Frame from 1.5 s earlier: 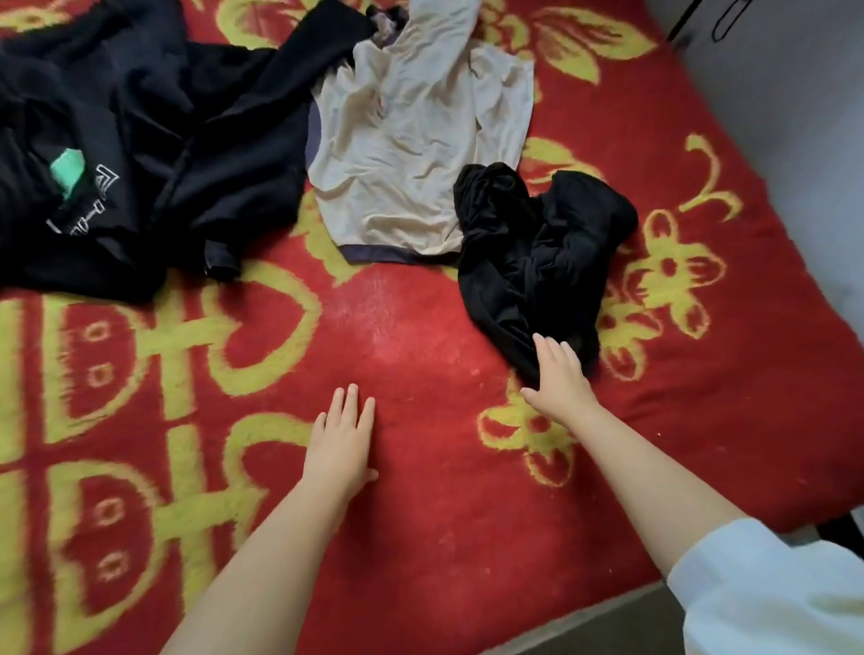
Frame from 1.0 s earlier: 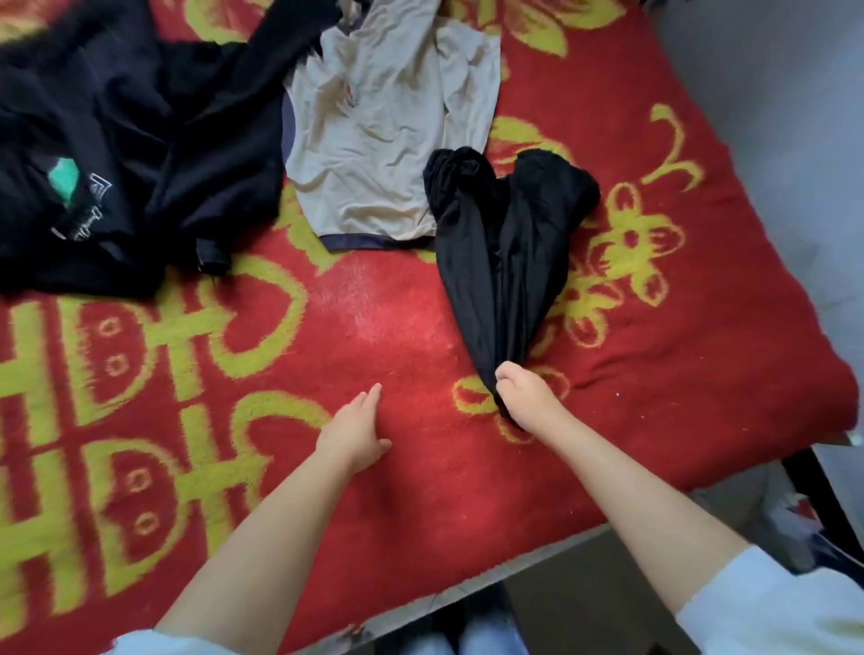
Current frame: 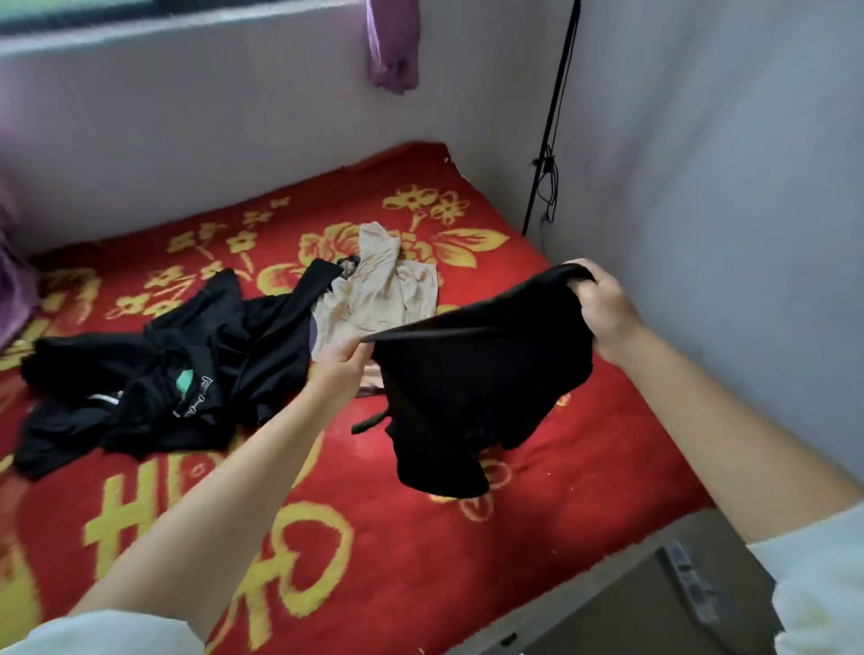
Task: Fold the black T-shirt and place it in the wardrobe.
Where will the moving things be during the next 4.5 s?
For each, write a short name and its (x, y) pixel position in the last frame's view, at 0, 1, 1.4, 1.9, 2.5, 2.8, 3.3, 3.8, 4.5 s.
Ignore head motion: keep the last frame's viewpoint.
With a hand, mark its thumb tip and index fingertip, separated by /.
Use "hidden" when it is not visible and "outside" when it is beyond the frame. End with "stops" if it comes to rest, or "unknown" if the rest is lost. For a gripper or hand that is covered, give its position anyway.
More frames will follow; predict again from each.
black T-shirt with gray square print: (475, 381) (294, 350) (270, 349) (345, 500) (347, 561) (347, 564) (319, 557) (309, 585) outside
left hand: (364, 341)/(381, 348) (138, 391)/(120, 368) (63, 287)/(40, 276) (221, 629)/(225, 623) (261, 654)/(265, 646) (256, 600)/(234, 580) (209, 621)/(224, 620) (152, 609)/(101, 647) outside
right hand: (565, 286)/(548, 283) (387, 112)/(396, 130) (415, 154)/(417, 168) (435, 500)/(433, 495) (324, 532)/(317, 528) (279, 521)/(253, 515) (269, 471)/(274, 465) (306, 361)/(316, 334) (455, 636)/(435, 587)

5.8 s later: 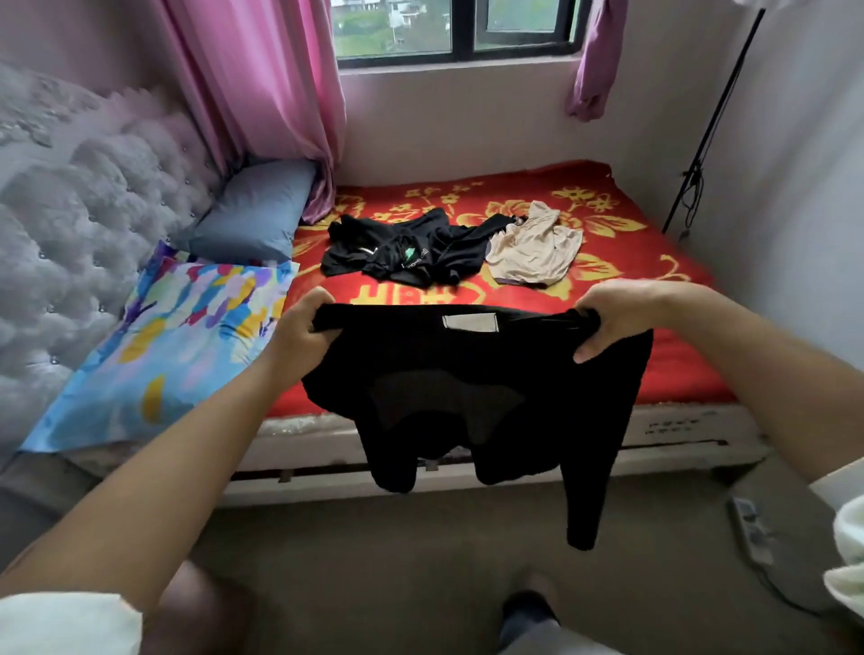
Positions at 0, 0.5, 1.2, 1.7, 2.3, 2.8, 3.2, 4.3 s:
black T-shirt with gray square print: (466, 398) (445, 452) (430, 321) (431, 330) (433, 348) (426, 346) (403, 341) (390, 346)
left hand: (339, 328)/(336, 323) (343, 371)/(320, 378) (379, 277)/(354, 287) (373, 300)/(372, 297) (379, 322)/(377, 321) (363, 346)/(357, 343) (306, 330)/(308, 334) (305, 357)/(302, 363)
right hand: (573, 361)/(583, 345) (591, 347)/(588, 354) (499, 266)/(499, 272) (479, 288)/(480, 291) (476, 303)/(481, 296) (396, 329)/(395, 330) (391, 325)/(395, 326) (357, 326)/(360, 327)

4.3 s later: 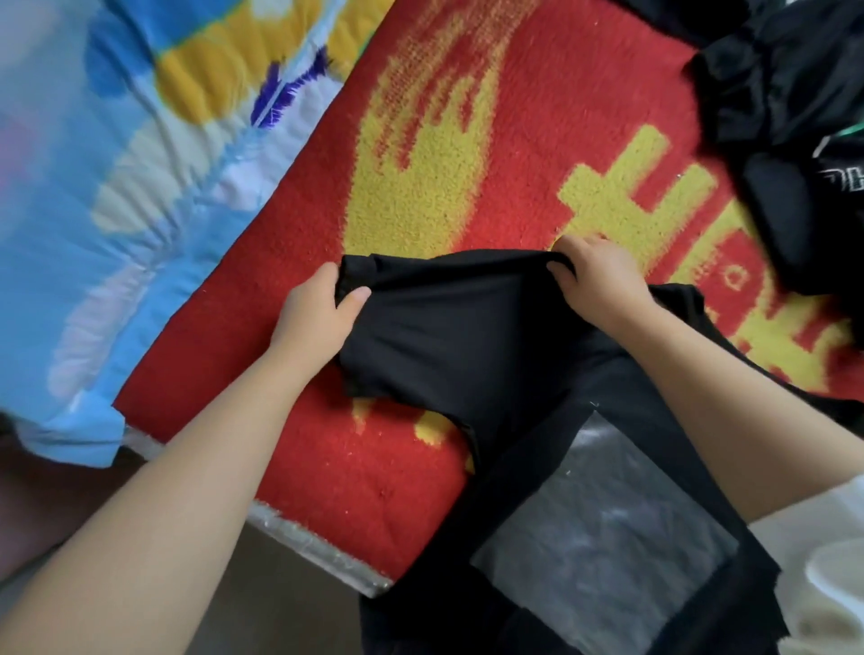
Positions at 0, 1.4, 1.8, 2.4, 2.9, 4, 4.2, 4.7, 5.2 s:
black T-shirt with gray square print: (587, 479) (644, 536) (653, 525) (627, 507) (653, 527) (708, 564) (706, 568) (750, 572) (766, 601)
left hand: (360, 281)/(347, 283) (487, 489)/(512, 459) (502, 459)/(484, 456) (476, 439)/(470, 429) (562, 494)/(563, 483) outside/(846, 574) outside outside outside
right hand: (554, 257)/(557, 255) (668, 484)/(676, 454) (640, 326)/(656, 289) (573, 288)/(559, 255) (804, 570)/(793, 554) outside outside outside outside

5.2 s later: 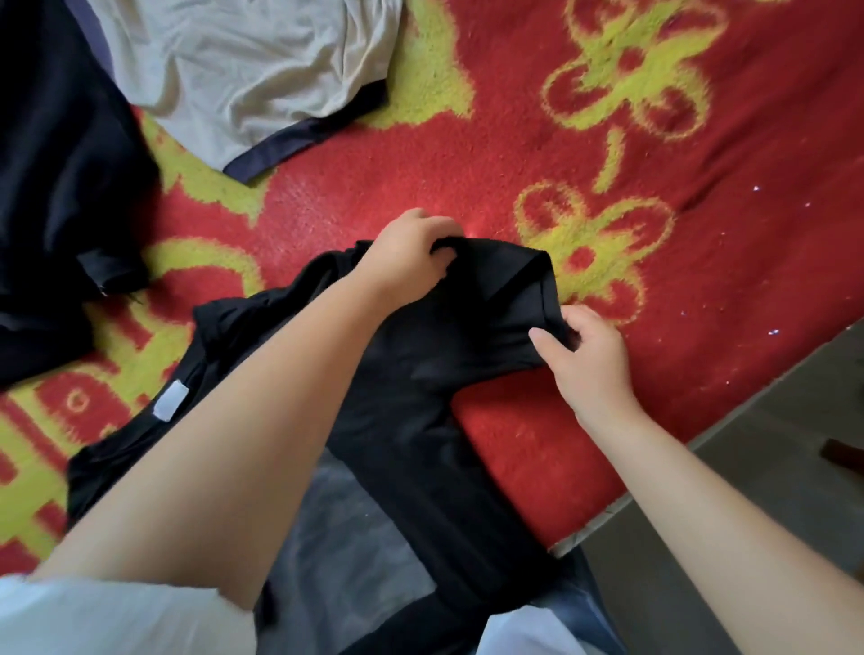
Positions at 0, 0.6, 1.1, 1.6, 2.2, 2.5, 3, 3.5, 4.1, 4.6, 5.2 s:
black T-shirt with gray square print: (344, 466) (298, 501) (306, 507) (314, 501) (308, 474) (325, 501) (377, 603) (374, 619) outside outside outside
left hand: (439, 242)/(460, 238) (262, 470)/(237, 400) (262, 439)/(245, 421) (305, 288)/(315, 284) outside outside outside outside outside outside outside
right hand: (530, 327)/(529, 331) (414, 508)/(401, 498) (434, 419)/(419, 420) (448, 414)/(437, 408) (480, 501)/(492, 464) (534, 616)/(530, 588) outside outside outside outside outside

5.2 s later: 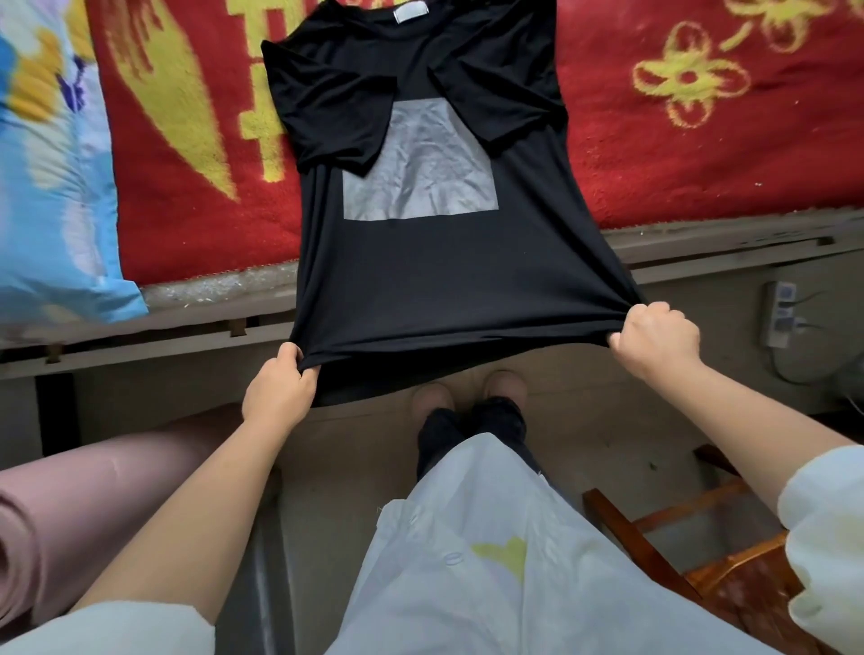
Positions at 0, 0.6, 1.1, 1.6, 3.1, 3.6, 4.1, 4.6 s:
black T-shirt with gray square print: (439, 203) (451, 223) (442, 234) (428, 159) (436, 137) (430, 119) stops
left hand: (307, 362)/(296, 360) (263, 437)/(276, 419) (264, 428)/(279, 419) (209, 274)/(209, 251) (262, 61)/(249, 65) (306, 213)/(295, 227) (311, 212)/(310, 222) (266, 221)/(275, 221)
right hand: (623, 328)/(648, 323) (688, 372)/(688, 361) (689, 358)/(669, 355) (733, 192)/(720, 167) outside (564, 138)/(573, 143) (584, 152)/(576, 152) (604, 148)/(608, 162)

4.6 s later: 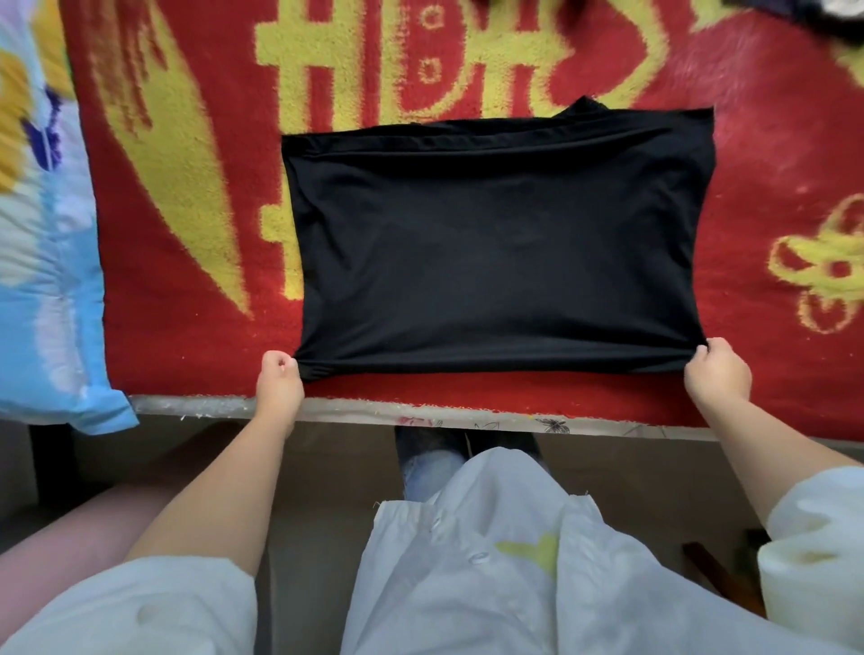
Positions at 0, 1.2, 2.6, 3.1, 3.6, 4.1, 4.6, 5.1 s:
black T-shirt with gray square print: (497, 246) (578, 261) (429, 255) (397, 249) (380, 242) (392, 246) (384, 183) (385, 180)
left hand: (283, 365)/(294, 365) (659, 180)/(721, 185) (309, 175)/(339, 173) (266, 190)/(317, 174) (303, 330)/(339, 327) (299, 339)/(342, 332) (303, 176)/(312, 177) (290, 166)/(293, 174)
right hand: (711, 349)/(707, 353) (658, 349)/(675, 357) (370, 367)/(375, 367) (326, 434)/(317, 399) (485, 378)/(457, 330) (490, 318)/(444, 307) (476, 179)/(469, 202) (488, 133)/(486, 157)

